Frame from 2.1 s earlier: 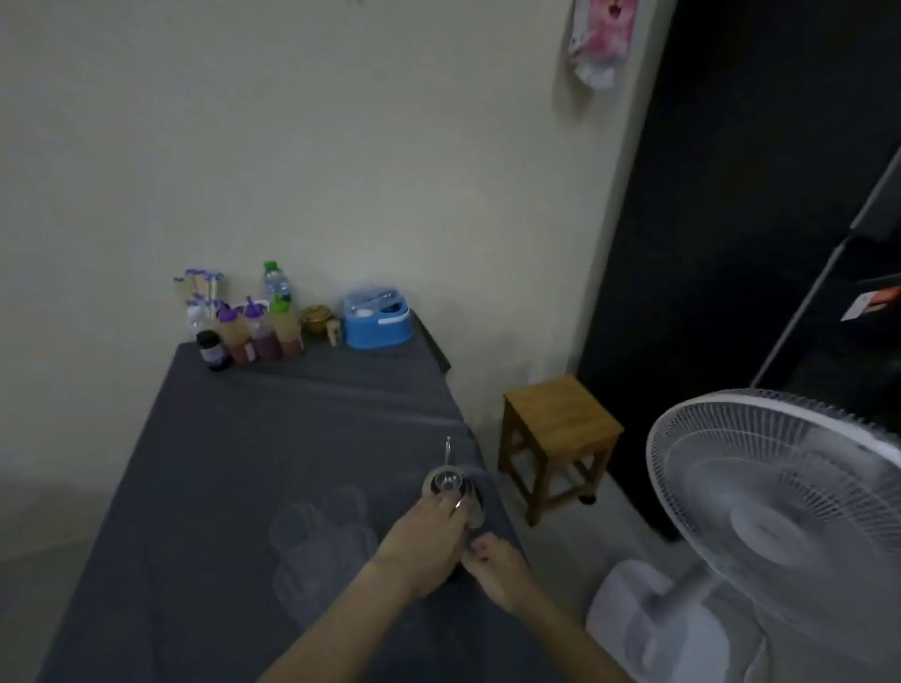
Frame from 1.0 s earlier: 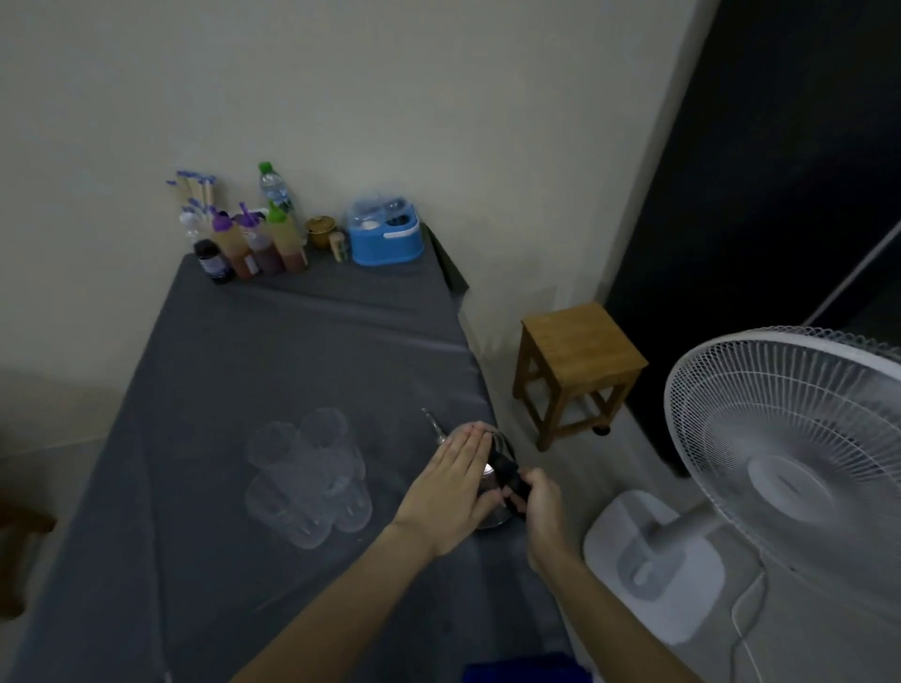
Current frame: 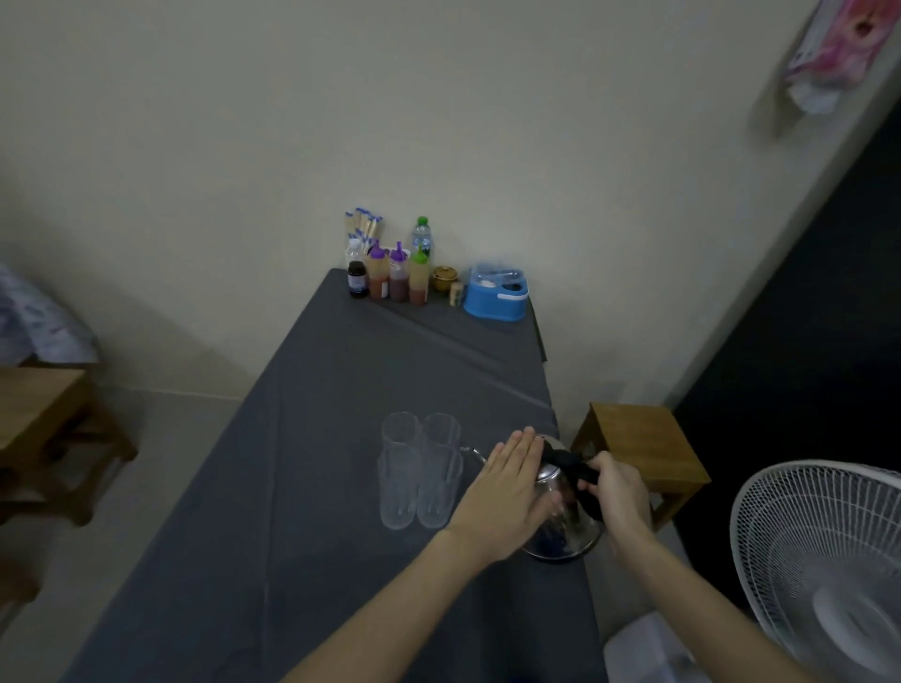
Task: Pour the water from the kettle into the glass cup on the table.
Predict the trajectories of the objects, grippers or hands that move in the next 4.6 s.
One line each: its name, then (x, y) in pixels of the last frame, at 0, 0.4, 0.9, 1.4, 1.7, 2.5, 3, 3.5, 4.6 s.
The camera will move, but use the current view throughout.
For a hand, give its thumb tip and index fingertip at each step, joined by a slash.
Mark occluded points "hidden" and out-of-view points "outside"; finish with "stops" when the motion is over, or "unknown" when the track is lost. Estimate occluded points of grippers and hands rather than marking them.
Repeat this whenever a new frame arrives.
steel kettle with black handle: (559, 507) (551, 504) (554, 492) (556, 483) (557, 479) (554, 465) (557, 457) (562, 469) (507, 464)
left hand: (560, 491)/(537, 433) (543, 488)/(521, 430) (544, 487)/(513, 429) (542, 482)/(510, 424) (542, 480)/(510, 422) (539, 472)/(505, 412) (540, 467)/(504, 405) (547, 474)/(513, 410) (494, 471)/(466, 407)
right hand: (595, 463)/(576, 470) (582, 447)/(566, 462) (572, 431)/(562, 456) (569, 419)/(564, 447) (572, 415)/(570, 443) (567, 400)/(568, 430) (565, 389)/(565, 423) (578, 401)/(574, 432) (528, 398)/(534, 428)

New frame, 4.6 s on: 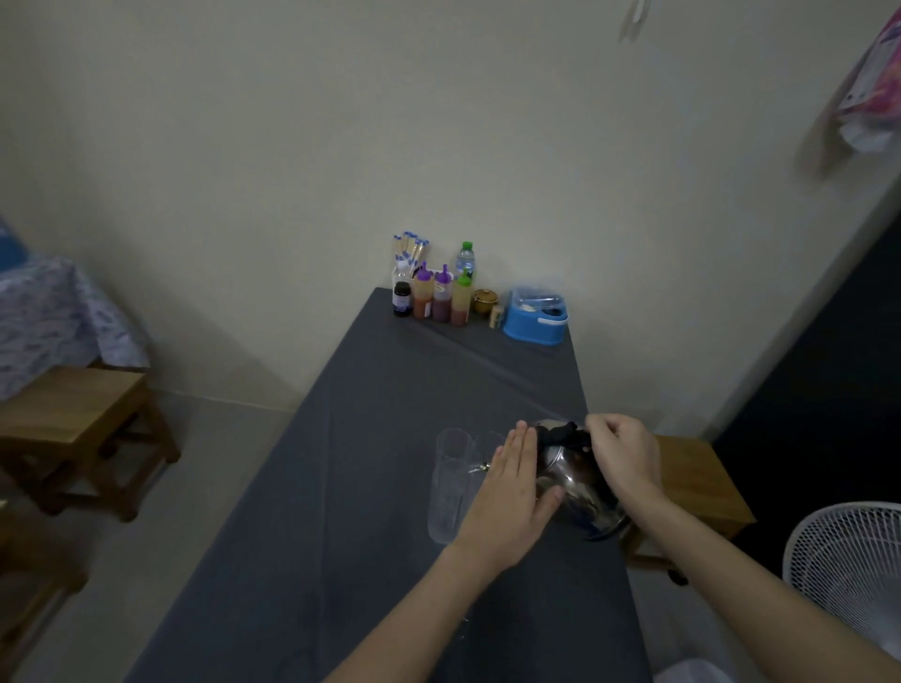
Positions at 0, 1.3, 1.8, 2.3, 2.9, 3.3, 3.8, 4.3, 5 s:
steel kettle with black handle: (576, 482) (565, 461) (564, 460) (567, 467) (582, 484) (595, 480) (597, 444) (582, 429) (577, 423)
left hand: (565, 487)/(531, 425) (557, 477)/(510, 418) (563, 476)/(510, 417) (554, 478)/(510, 419) (571, 472)/(542, 418) (592, 452)/(570, 408) (586, 431)/(550, 391) (575, 431)/(531, 390) (572, 429)/(529, 389)
right hand: (594, 419)/(602, 448) (563, 397)/(564, 427) (559, 394)/(563, 428) (566, 404)/(568, 436) (606, 423)/(603, 451) (630, 427)/(615, 438) (608, 386)/(606, 412) (581, 378)/(590, 403) (573, 369)/(580, 398)

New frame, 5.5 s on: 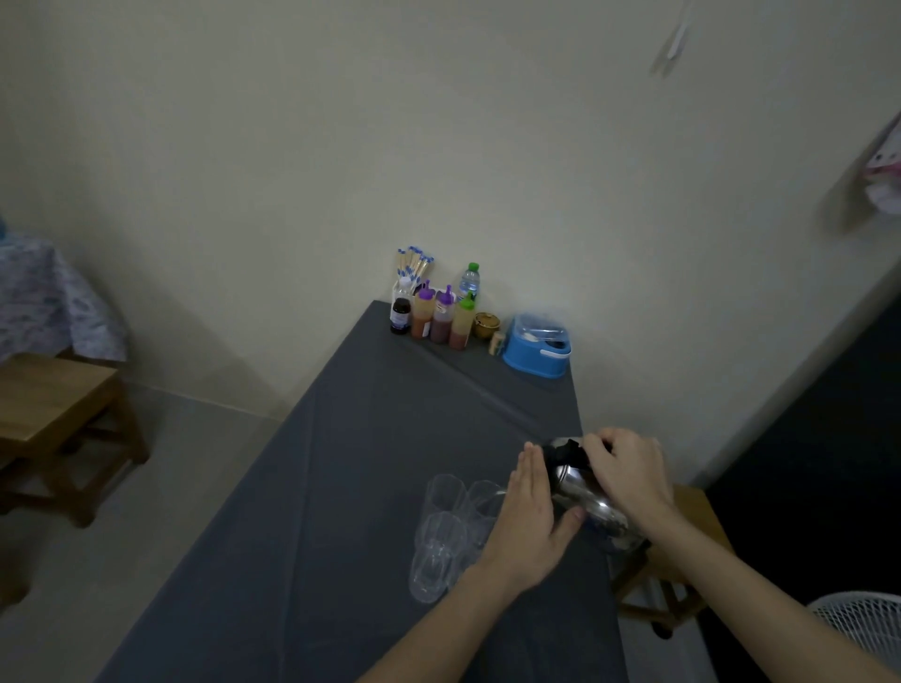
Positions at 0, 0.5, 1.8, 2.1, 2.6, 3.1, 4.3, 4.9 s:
steel kettle with black handle: (591, 494) (607, 547) (537, 471) (529, 457) (523, 450) (532, 449) (557, 480) (608, 639)
left hand: (586, 506)/(536, 445) (610, 525)/(577, 462) (539, 497)/(481, 431) (539, 495)/(470, 434) (523, 494)/(459, 444) (523, 491)/(467, 440) (534, 499)/(505, 435) (613, 614)/(624, 559)
right hand: (588, 432)/(597, 468) (642, 488)/(624, 509) (527, 408)/(529, 440) (517, 406)/(525, 437) (503, 407)/(509, 431) (513, 406)/(517, 430) (560, 427)/(557, 457) (669, 632)/(657, 640)

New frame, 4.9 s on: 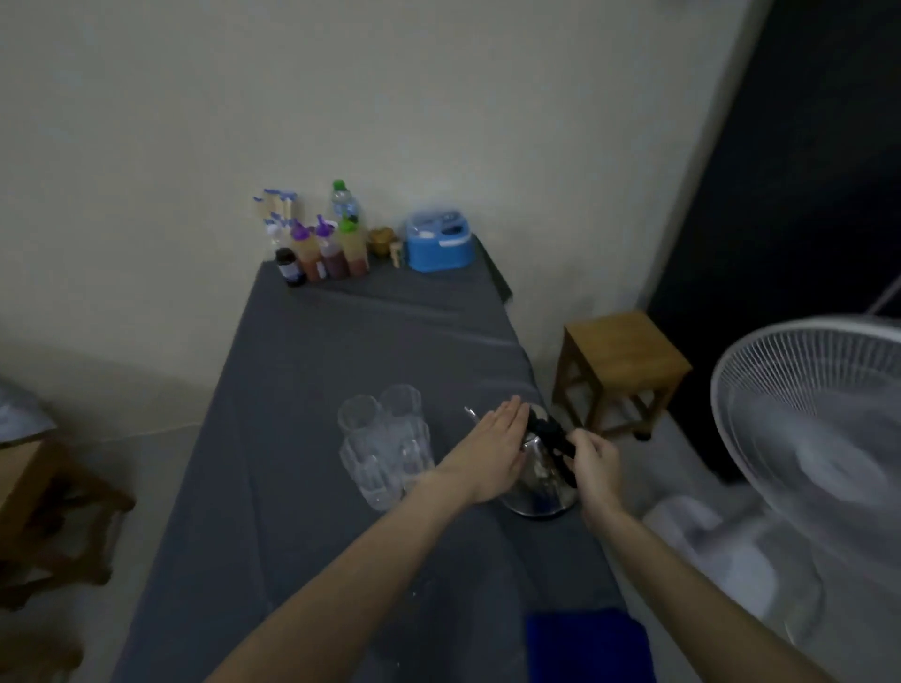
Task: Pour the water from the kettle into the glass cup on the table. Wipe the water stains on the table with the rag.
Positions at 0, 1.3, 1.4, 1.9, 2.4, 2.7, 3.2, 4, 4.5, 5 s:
blue rag: (588, 649) (588, 649) outside outside (488, 628) (478, 608) (363, 587) outside outside outside
left hand: (519, 447)/(521, 398) (483, 631)/(494, 576) (455, 670)/(464, 615) outside/(260, 666) outside/(188, 655) stops
right hand: (571, 440)/(560, 451) (556, 642)/(576, 610) outside/(572, 630) (555, 677)/(567, 635) (487, 616)/(514, 566) (491, 599)/(501, 554) (394, 563)/(388, 535) outside outside/(482, 670) outside

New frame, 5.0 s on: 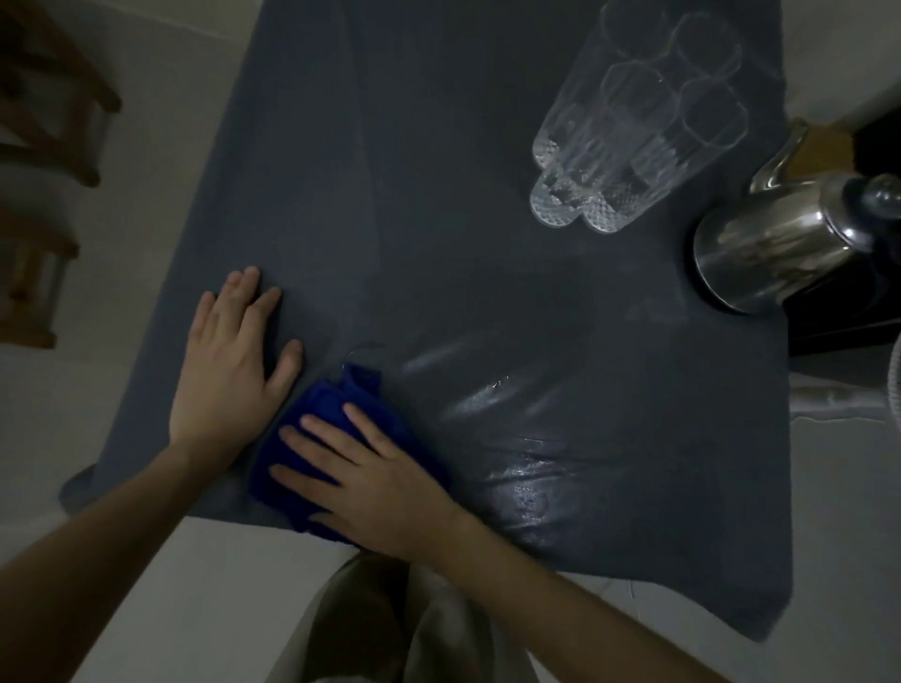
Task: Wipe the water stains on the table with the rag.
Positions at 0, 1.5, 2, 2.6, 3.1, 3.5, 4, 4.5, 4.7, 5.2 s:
blue rag: (342, 455) (385, 409) (406, 351) (642, 387) (425, 365) (519, 336) (541, 284) (435, 338) (656, 388) (483, 389)
left hand: (296, 337)/(271, 287) (266, 331)/(268, 288) stops
right hand: (323, 504)/(295, 459) (360, 452)/(322, 415) (364, 384)/(344, 339) (616, 417)/(611, 378) (374, 399)/(372, 344) (508, 386)/(495, 339) (508, 305)/(514, 272) (421, 383)/(419, 342) (637, 424)/(638, 387) (452, 439)/(460, 390)

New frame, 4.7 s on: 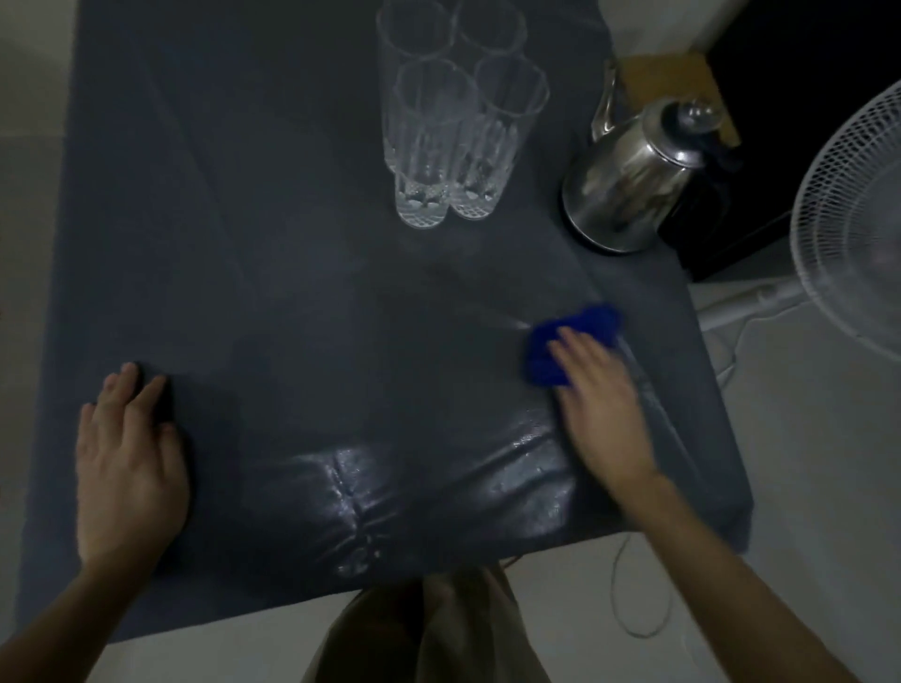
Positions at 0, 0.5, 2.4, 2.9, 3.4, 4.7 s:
blue rag: (573, 348) (405, 406) (492, 448) (481, 420) (469, 392) (231, 373)
right hand: (563, 388)/(557, 353) (388, 464)/(383, 414) (483, 488)/(473, 463) unknown

